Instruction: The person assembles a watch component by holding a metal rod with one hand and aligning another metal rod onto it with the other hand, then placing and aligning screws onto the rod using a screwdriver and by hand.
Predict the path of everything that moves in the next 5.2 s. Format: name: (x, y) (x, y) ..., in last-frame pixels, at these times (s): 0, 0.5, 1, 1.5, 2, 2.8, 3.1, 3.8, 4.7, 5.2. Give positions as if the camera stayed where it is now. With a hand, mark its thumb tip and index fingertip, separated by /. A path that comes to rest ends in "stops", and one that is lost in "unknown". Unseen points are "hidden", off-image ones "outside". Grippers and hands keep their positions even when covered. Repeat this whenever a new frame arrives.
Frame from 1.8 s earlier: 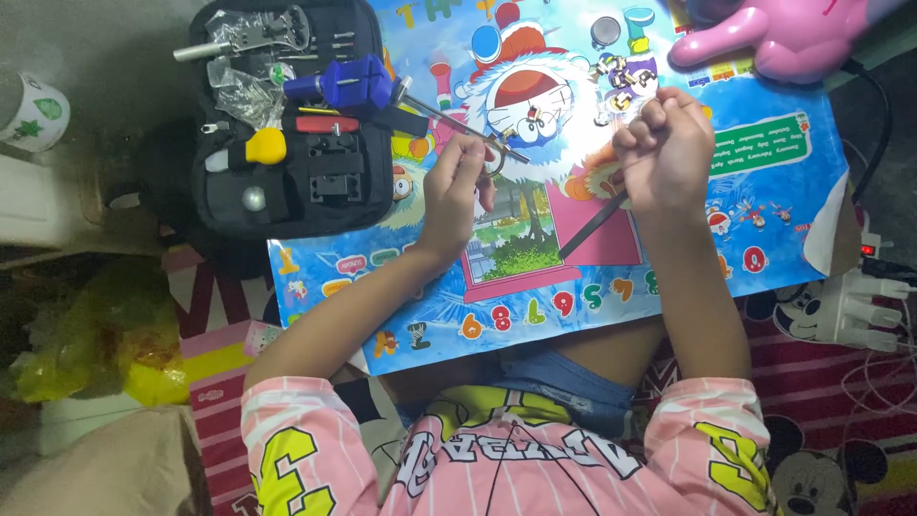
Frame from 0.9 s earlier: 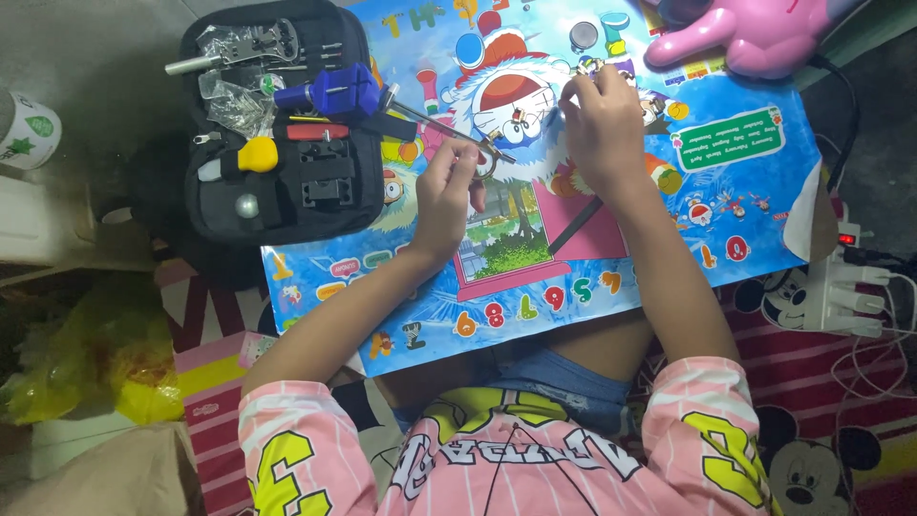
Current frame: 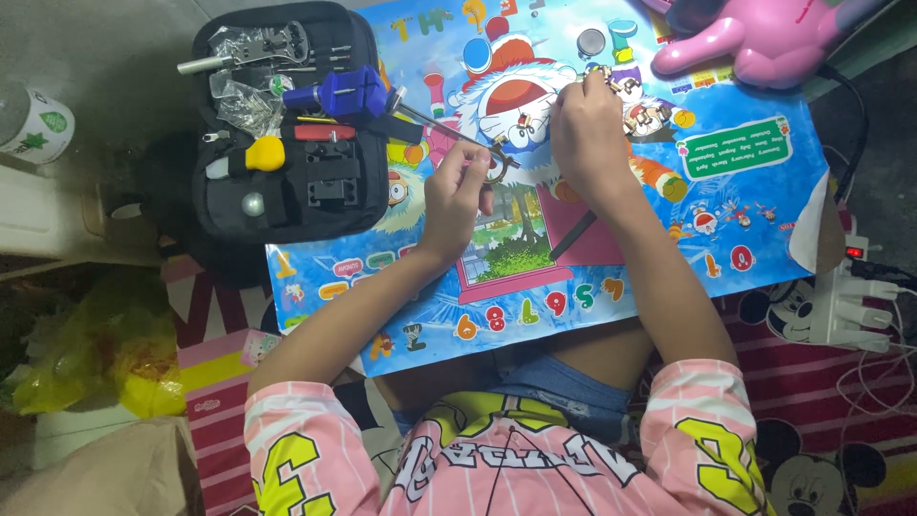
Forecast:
right hand: (559, 106)/(561, 103) (557, 111)/(562, 103) (520, 168)/(522, 170) (520, 164)/(521, 166) (522, 163)/(524, 164) (589, 131)/(592, 130) (584, 129)/(583, 129) (530, 116)/(524, 107) (525, 145)/(521, 138) (530, 148)/(529, 142)

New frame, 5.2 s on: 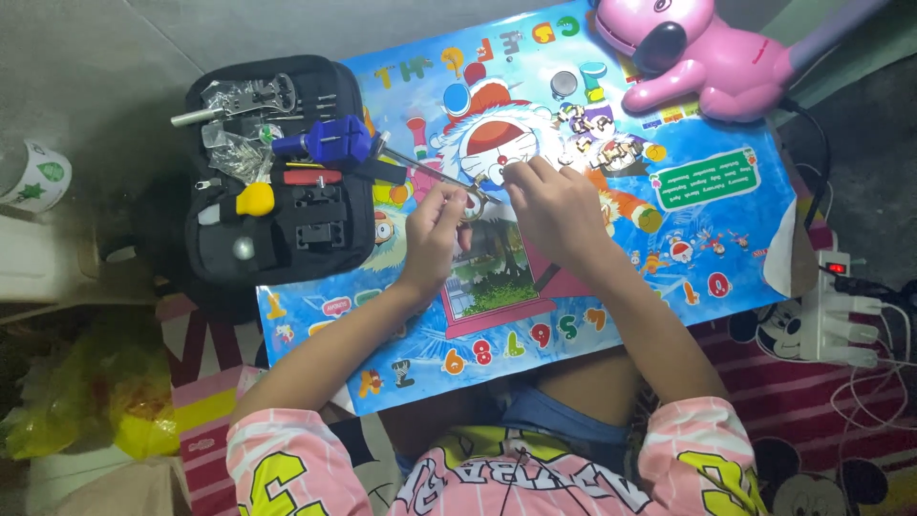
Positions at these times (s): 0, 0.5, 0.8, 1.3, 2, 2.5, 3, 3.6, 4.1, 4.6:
gold watch case: (468, 202) (466, 196) (469, 189) (465, 178) (465, 200) (462, 209) (459, 206) stops
left hand: (460, 190)/(475, 206) (451, 183)/(467, 195) (465, 193)/(474, 203) (468, 196)/(481, 191) (482, 205)/(446, 164) (471, 207)/(477, 192) (479, 212)/(479, 193) (479, 214)/(472, 178) (477, 211)/(465, 176) (468, 213)/(463, 178)
right hand: (510, 182)/(508, 177) (497, 183)/(508, 169) (502, 185)/(493, 187) (500, 188)/(495, 181) (492, 199)/(486, 191) (489, 202)/(485, 196) (487, 206)/(485, 199) (483, 208)/(484, 204) (483, 196)/(491, 172) (546, 152)/(545, 141)

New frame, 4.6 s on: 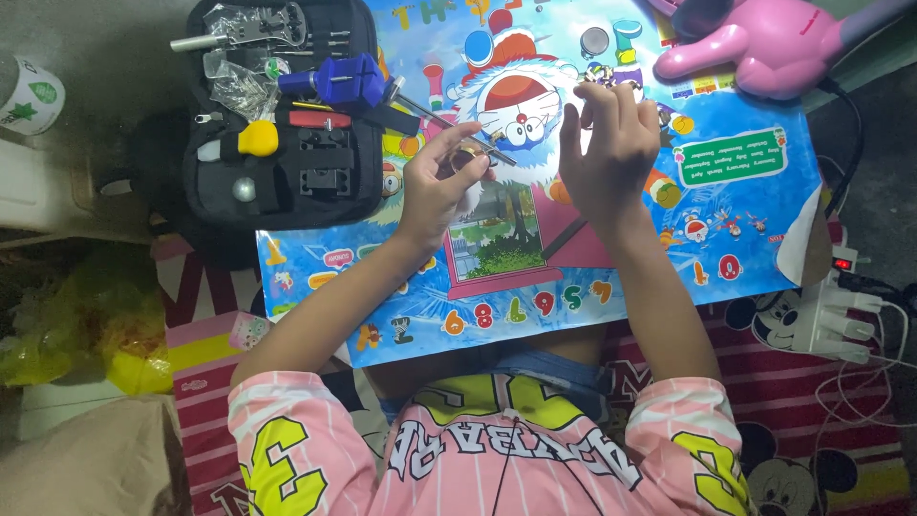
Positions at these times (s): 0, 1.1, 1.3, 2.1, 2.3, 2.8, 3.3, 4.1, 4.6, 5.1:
gold watch case: (467, 156) (470, 157) (471, 157) (470, 157) (471, 158) (478, 169) (486, 176) (486, 177) (482, 175) (477, 165)
left hand: (482, 165)/(480, 126) (484, 166)/(483, 134) (484, 164)/(483, 135) (485, 164)/(483, 135) (486, 164)/(485, 135) (504, 176)/(500, 153) (513, 186)/(508, 159) (509, 191)/(504, 158) (503, 189)/(501, 154) (503, 174)/(495, 140)
right hand: (575, 103)/(576, 89) (574, 133)/(574, 122) (588, 114)/(587, 107) (591, 118)/(588, 110) (576, 131)/(571, 124) (543, 150)/(534, 152) (520, 156)/(509, 154) (512, 168)/(503, 161) (506, 170)/(495, 160) (507, 177)/(492, 154)

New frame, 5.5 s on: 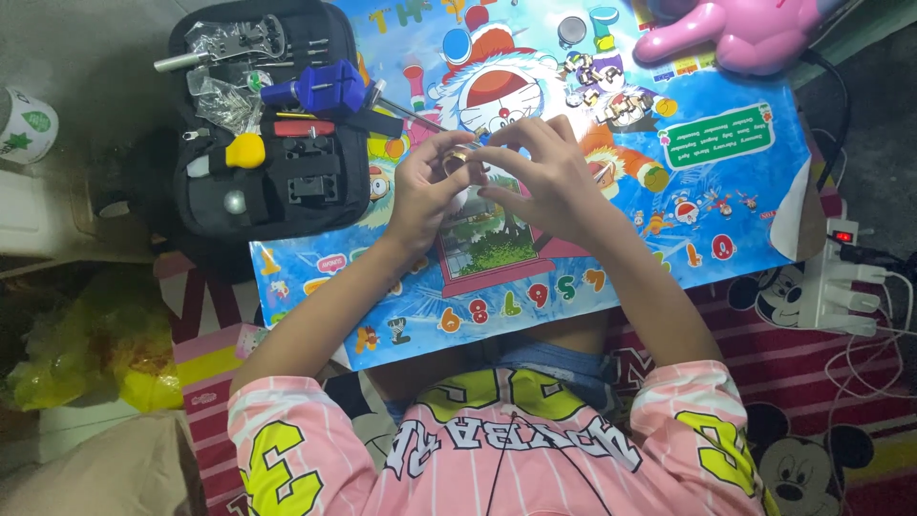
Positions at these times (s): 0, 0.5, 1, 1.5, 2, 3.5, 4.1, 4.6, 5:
gold watch case: (457, 162) (462, 163) (465, 166) (470, 167) (481, 159) (414, 160) (397, 146) (401, 143) (411, 150)
small metal hammer: (436, 128) (436, 128) (436, 128) (436, 128) (436, 128) (460, 180) (469, 170) (486, 153) (490, 151)
left hand: (483, 166)/(475, 136) (485, 170)/(477, 148) (495, 172)/(485, 162) (488, 172)/(483, 156) (492, 173)/(488, 140) (441, 154)/(439, 162) (395, 133)/(407, 118) (406, 133)/(411, 120) (425, 144)/(424, 133)
right hand: (481, 182)/(468, 154) (480, 167)/(482, 155) (486, 164)/(490, 157) (483, 164)/(486, 152) (494, 158)/(490, 139) (494, 198)/(492, 186) (499, 185)/(496, 185) (503, 162)/(492, 153) (505, 161)/(503, 153)

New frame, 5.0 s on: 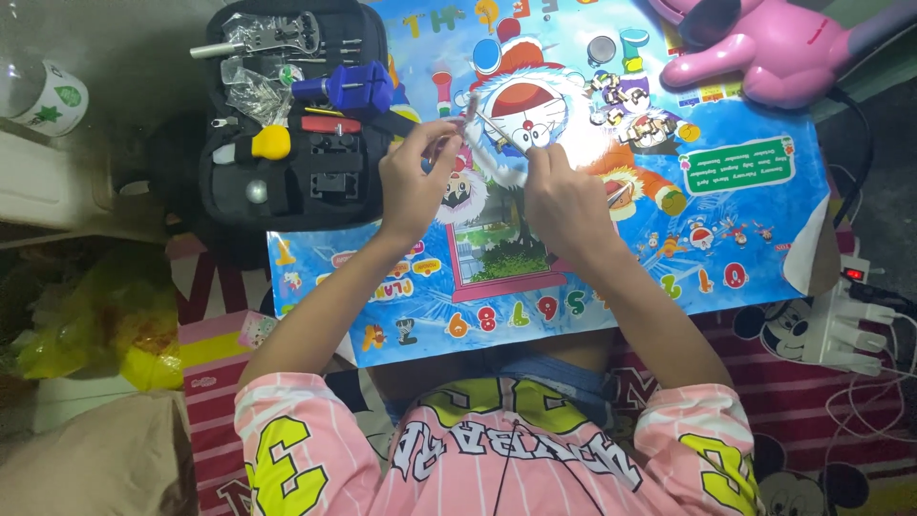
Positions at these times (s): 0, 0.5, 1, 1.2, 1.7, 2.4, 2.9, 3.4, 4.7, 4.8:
gold watch case: (443, 145) (452, 157) (451, 162) (451, 162) (452, 159) (450, 152) (450, 154) (443, 148) (493, 209) (493, 207)
small metal hammer: (521, 152) (532, 154) (528, 154) (522, 160) (522, 163) (526, 162) (520, 168) (523, 161) (593, 164) (566, 171)
left hand: (457, 140)/(456, 129) (472, 151)/(466, 144) (467, 157)/(456, 157) (473, 161)/(469, 152) (472, 154)/(457, 151) (472, 142)/(458, 152) (475, 147)/(460, 154) (467, 136)/(465, 137) (496, 174)/(481, 213) (499, 177)/(478, 215)
right hand: (534, 164)/(533, 156) (543, 165)/(544, 168) (545, 164)/(546, 168) (537, 172)/(542, 176) (540, 174)/(545, 181) (548, 174)/(542, 185) (539, 183)/(540, 187) (544, 173)/(543, 181) (512, 202)/(566, 190) (515, 201)/(567, 197)

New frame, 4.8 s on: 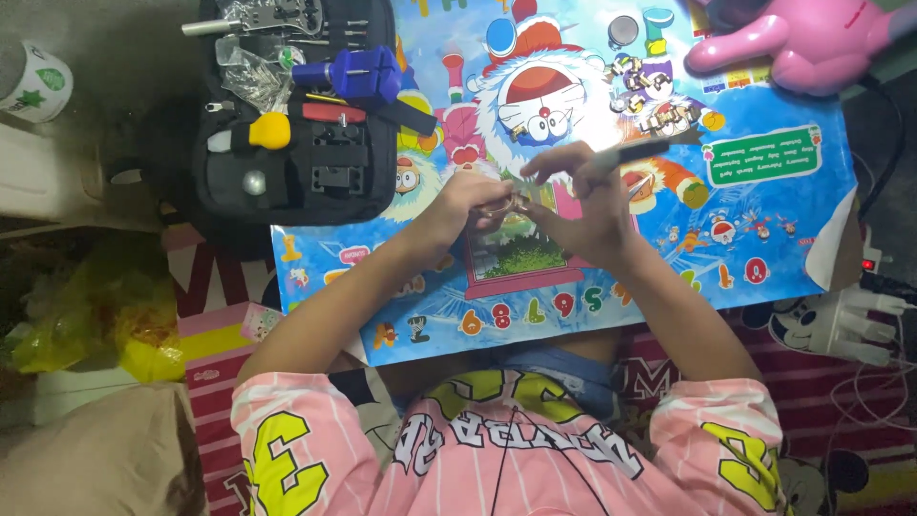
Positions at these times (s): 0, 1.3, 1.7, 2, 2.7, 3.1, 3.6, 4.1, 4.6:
gold watch case: (500, 208) (482, 176) (467, 166) (463, 159) (463, 156) (462, 155) (460, 151) (456, 156) (457, 142)
small metal hammer: (580, 172) (548, 141) (538, 156) (532, 165) (531, 170) (523, 178) (526, 174) (560, 137) (521, 174)
left hand: (507, 176)/(484, 216) (509, 179)/(507, 170) (489, 168)/(481, 161) (479, 160)/(473, 152) (481, 156)/(474, 152) (479, 158)/(471, 153) (476, 158)/(471, 151) (486, 166)/(484, 157) (458, 127)/(472, 134)
right hand: (524, 202)/(580, 200) (521, 171)/(537, 169) (542, 169)/(556, 180) (542, 187)/(537, 169) (552, 180)/(536, 166) (541, 189)/(523, 177) (543, 199)/(531, 175) (573, 152)/(569, 140) (526, 181)/(528, 172)

